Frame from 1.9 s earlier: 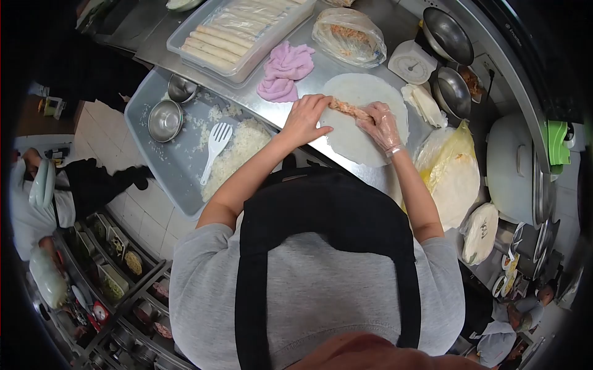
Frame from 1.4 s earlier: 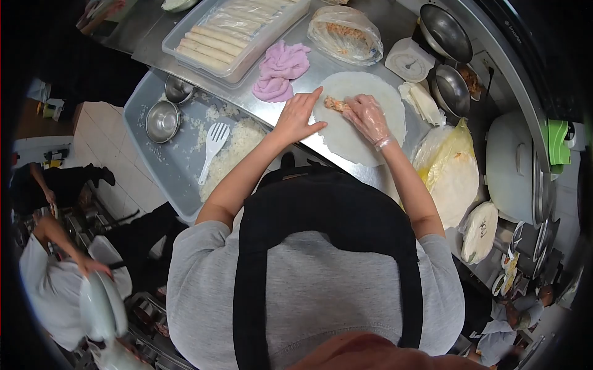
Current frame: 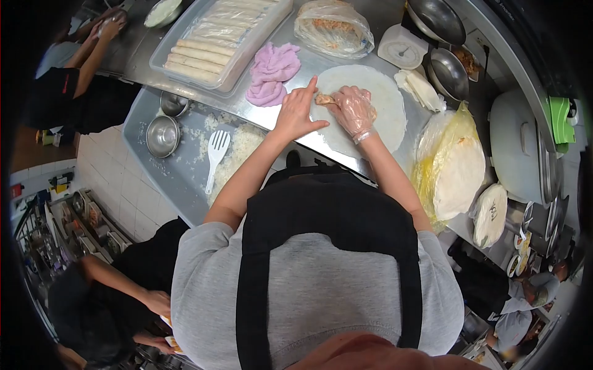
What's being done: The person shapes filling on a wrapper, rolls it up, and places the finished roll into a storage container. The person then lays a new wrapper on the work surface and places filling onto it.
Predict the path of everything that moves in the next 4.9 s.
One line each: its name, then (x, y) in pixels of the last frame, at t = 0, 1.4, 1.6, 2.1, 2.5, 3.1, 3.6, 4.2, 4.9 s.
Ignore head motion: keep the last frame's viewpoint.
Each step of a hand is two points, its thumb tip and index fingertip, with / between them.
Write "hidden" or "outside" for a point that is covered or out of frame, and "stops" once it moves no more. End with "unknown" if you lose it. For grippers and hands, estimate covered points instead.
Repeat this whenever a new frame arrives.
right hand: (329, 110)/(333, 97) (347, 114)/(348, 100) (341, 112)/(342, 98) (318, 101)/(319, 91) (350, 110)/(355, 103) (352, 110)/(353, 97) (332, 105)/(335, 94) (354, 119)/(359, 99) (364, 113)/(361, 101)

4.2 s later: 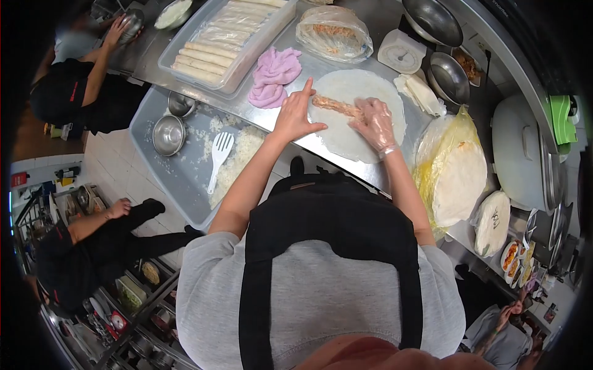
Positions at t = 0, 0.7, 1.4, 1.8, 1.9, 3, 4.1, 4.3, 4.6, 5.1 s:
right hand: (353, 122)/(358, 102) (362, 116)/(361, 104) (368, 126)/(371, 111) (367, 119)/(368, 107) (370, 117)/(370, 106) (377, 129)/(385, 107) (363, 119)/(367, 110) (356, 117)/(357, 106) (346, 112)/(348, 100) (327, 107)/(329, 96)

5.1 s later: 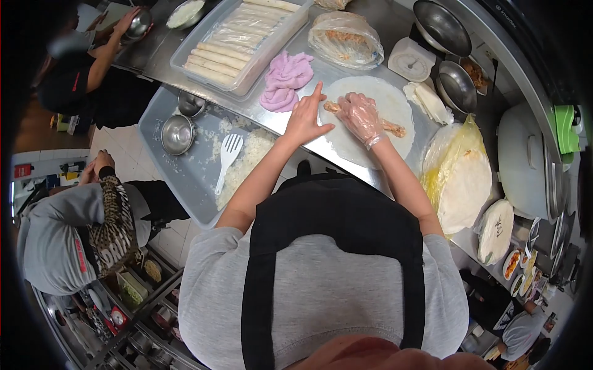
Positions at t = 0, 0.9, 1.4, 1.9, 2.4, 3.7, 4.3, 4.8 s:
right hand: (338, 113)/(340, 101) (373, 125)/(374, 116) (378, 130)/(381, 115) (383, 131)/(385, 116) (385, 132)/(389, 118) (397, 133)/(401, 121) (386, 128)/(385, 115) (361, 121)/(361, 109)

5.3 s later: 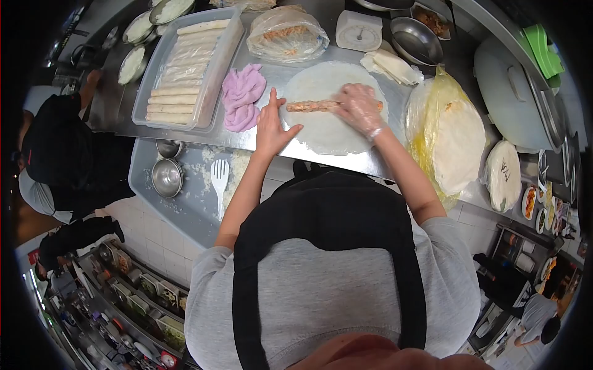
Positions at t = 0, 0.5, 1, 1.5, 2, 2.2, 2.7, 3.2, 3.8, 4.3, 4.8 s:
round white spring roll wrapper: (335, 107) (335, 107) (334, 108) (331, 109) (339, 85) (333, 85) (322, 88) (327, 86) (325, 89) (331, 89) (333, 90)
left hand: (300, 128)/(271, 88) (299, 124)/(284, 97) (335, 161)/(344, 146) (335, 149)/(336, 144) (327, 67)/(329, 60) (327, 109)/(331, 91) (306, 78)/(306, 67) (313, 69)/(312, 62) (312, 109)/(313, 94) (365, 108)/(363, 95) (350, 76)/(353, 65)
right hand: (337, 112)/(335, 99) (373, 114)/(372, 98) (320, 111)/(320, 102) (332, 90)/(334, 73) (370, 85)/(377, 80) (373, 79)/(379, 75) (339, 100)/(340, 92) (341, 100)/(341, 91) (343, 104)/(344, 93) (352, 69)/(358, 74) (361, 57)/(362, 63)

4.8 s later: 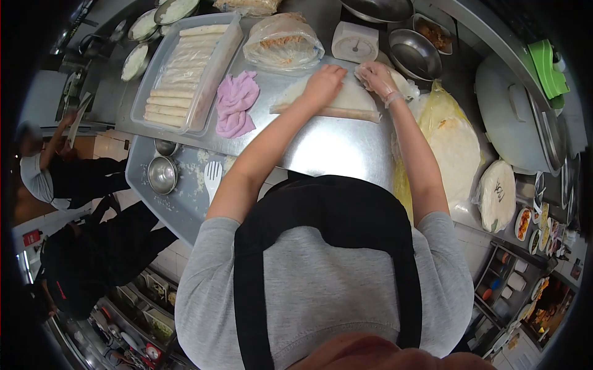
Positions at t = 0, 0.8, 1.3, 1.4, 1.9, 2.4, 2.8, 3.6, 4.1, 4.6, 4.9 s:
left hand: (343, 88)/(347, 77) (354, 118)/(354, 106) (369, 127)/(367, 114) (364, 129)/(361, 113) (329, 124)/(326, 110) (294, 121)/(291, 109) (309, 122)/(305, 110) (337, 125)/(333, 111) (358, 128)/(352, 113) (371, 130)/(367, 117) (332, 126)/(328, 112)
right hand: (356, 69)/(357, 75) (340, 77)/(337, 81) (337, 76)/(339, 82) (337, 76)/(341, 83) (325, 73)/(325, 78) (312, 74)/(316, 77) (311, 72)/(316, 78) (310, 76)/(311, 80) (311, 79)/(312, 82) (310, 74)/(312, 83) (328, 69)/(329, 76)

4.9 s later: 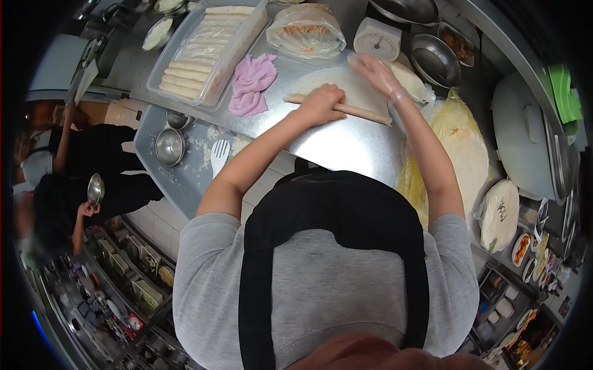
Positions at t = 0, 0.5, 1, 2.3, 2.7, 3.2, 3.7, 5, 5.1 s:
round white spring roll wrapper: (340, 103) (337, 104) (339, 100) (341, 89) (336, 99) (331, 112) stops
left hand: (344, 118)/(342, 104) (313, 111)/(312, 100) (296, 99)/(297, 94) (337, 101)/(348, 87) (331, 104)/(344, 97) (337, 137)/(342, 113) stops
right hand: (348, 61)/(348, 69) (366, 127)/(376, 116) (382, 118)/(389, 116) (363, 98)/(360, 93) (356, 109)/(357, 102) (422, 57)/(433, 58) (373, 83)/(389, 81) (351, 107)/(368, 99) (366, 118)/(383, 110)

